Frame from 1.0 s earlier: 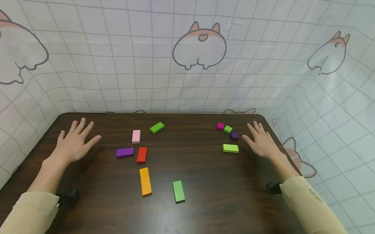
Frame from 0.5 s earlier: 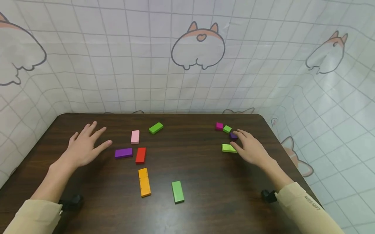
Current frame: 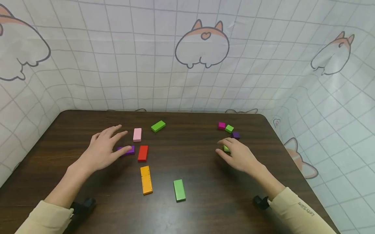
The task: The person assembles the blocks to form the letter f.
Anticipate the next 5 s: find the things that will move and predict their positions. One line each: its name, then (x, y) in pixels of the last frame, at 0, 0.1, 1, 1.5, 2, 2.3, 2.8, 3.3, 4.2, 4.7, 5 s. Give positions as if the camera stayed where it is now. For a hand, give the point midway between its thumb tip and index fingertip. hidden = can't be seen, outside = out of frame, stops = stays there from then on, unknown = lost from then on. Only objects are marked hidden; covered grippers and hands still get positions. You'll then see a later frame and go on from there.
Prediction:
light green flat block: (179, 190) (179, 190) (179, 190) (179, 190) (178, 190) (176, 186) (176, 183) stops
left hand: (131, 139) (134, 142) (146, 166) (147, 176) (149, 178) stops
right hand: (215, 146) (212, 149) (185, 181) (179, 190) (179, 189) (177, 185) (177, 182) (178, 183) (180, 185) (183, 191) (183, 192)

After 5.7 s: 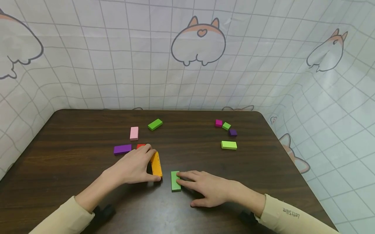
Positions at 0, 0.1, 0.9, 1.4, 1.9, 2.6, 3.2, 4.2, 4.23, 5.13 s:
long orange block: (156, 165) (158, 164) (169, 155) (173, 156) stops
left hand: (159, 164) (160, 163) (171, 155) (175, 156) (176, 156) (175, 156) (170, 150) (145, 149) (145, 149) (148, 146)

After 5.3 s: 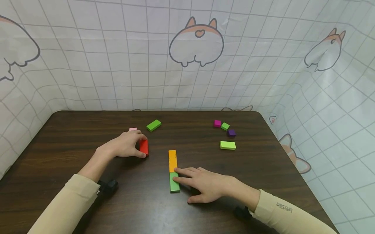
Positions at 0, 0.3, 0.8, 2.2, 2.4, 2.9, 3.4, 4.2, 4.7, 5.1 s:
red block: (144, 147) (149, 146) (158, 142) (171, 142) stops
left hand: (148, 148) (152, 145) (162, 142) (173, 141) (174, 142) (174, 143) (175, 144) (174, 151) (176, 159) (176, 160)

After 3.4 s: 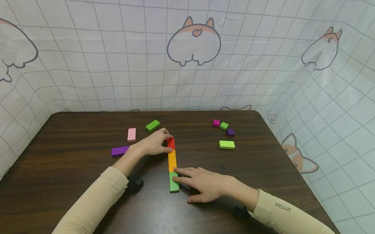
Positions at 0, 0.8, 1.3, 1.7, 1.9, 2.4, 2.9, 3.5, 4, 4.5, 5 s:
lime yellow-green block: (227, 144) (227, 144) (227, 144) (227, 144) (227, 144) (226, 144) (220, 143) (207, 138) (197, 136) (188, 137) (183, 138)
left hand: (173, 143) (172, 149) (174, 157) stops
right hand: (179, 186) (196, 157) (217, 142) (225, 142) (225, 142) (223, 144) (217, 143) (205, 138) (195, 135) (187, 135) (182, 138)

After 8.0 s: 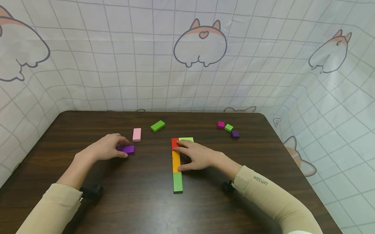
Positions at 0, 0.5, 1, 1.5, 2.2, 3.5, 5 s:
purple rectangular block: (126, 150) (126, 150) (128, 149) (138, 147) (155, 144) (165, 142) (164, 145)
left hand: (131, 148) (131, 150) (132, 149) (141, 148) (158, 145) (168, 143) (143, 133)

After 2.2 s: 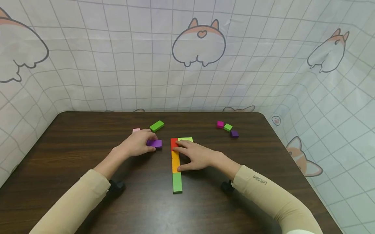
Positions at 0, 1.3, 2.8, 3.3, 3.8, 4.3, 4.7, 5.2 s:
purple rectangular block: (154, 144) (163, 141) (163, 144) stops
light pink block: (136, 131) (136, 131) (136, 131) (136, 137) (136, 137) (137, 137) (138, 136) (144, 134)
left hand: (157, 145) (167, 142) (142, 133) (138, 135) (138, 136) (138, 136) (139, 135) (145, 133)

